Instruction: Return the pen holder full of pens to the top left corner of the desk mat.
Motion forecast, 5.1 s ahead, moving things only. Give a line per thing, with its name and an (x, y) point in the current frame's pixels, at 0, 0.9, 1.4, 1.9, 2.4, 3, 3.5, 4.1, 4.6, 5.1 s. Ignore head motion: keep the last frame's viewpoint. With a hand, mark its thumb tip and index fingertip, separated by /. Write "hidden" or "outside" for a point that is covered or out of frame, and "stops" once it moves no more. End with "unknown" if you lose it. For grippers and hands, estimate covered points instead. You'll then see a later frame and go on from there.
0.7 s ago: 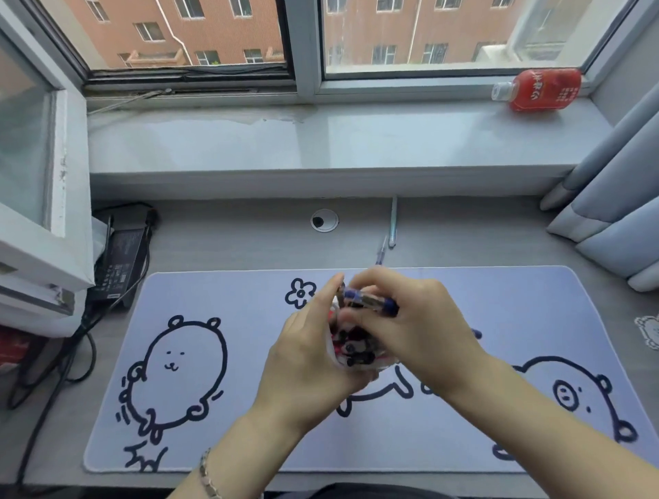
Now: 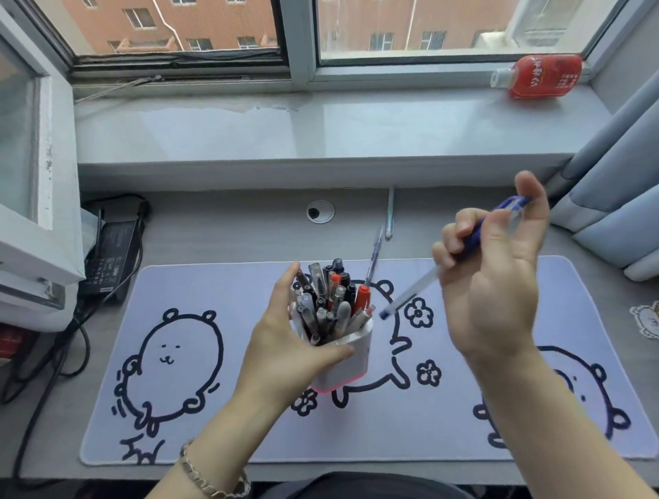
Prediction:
white pen holder full of pens: (334, 331) (343, 314) (309, 283) (318, 285) (329, 269) (311, 270) (323, 293) (329, 310) (307, 296) (251, 218)
pen with dark blue cap: (455, 256) (354, 268) (314, 273) (322, 270) (339, 275) (317, 262) (328, 289) (340, 325) (314, 303) (251, 210)
blue pen with frosted clear cap: (374, 257) (374, 257) (374, 261) (371, 208) hidden hidden hidden hidden hidden hidden
light teal pen: (390, 213) (390, 213) (390, 213) (390, 213) (390, 213) (396, 218) (419, 226) (351, 281) (325, 288) hidden
left hand: (358, 348)/(308, 257) (376, 331)/(326, 249) (331, 300)/(283, 227) (345, 296)/(294, 225) (359, 297)/(318, 220) (334, 284)/(285, 216) (353, 322)/(302, 242) (358, 351)/(318, 260) (336, 323)/(283, 247) (265, 234)/(240, 170)
right hand: (489, 206)/(512, 173) (350, 277)/(339, 255) (371, 242)/(387, 234) (370, 209)/(385, 151) (347, 277)/(341, 246) (403, 234)/(390, 231) (447, 214)/(441, 209) (351, 289)/(344, 256) (331, 279)/(325, 256) (357, 261)/(350, 263)

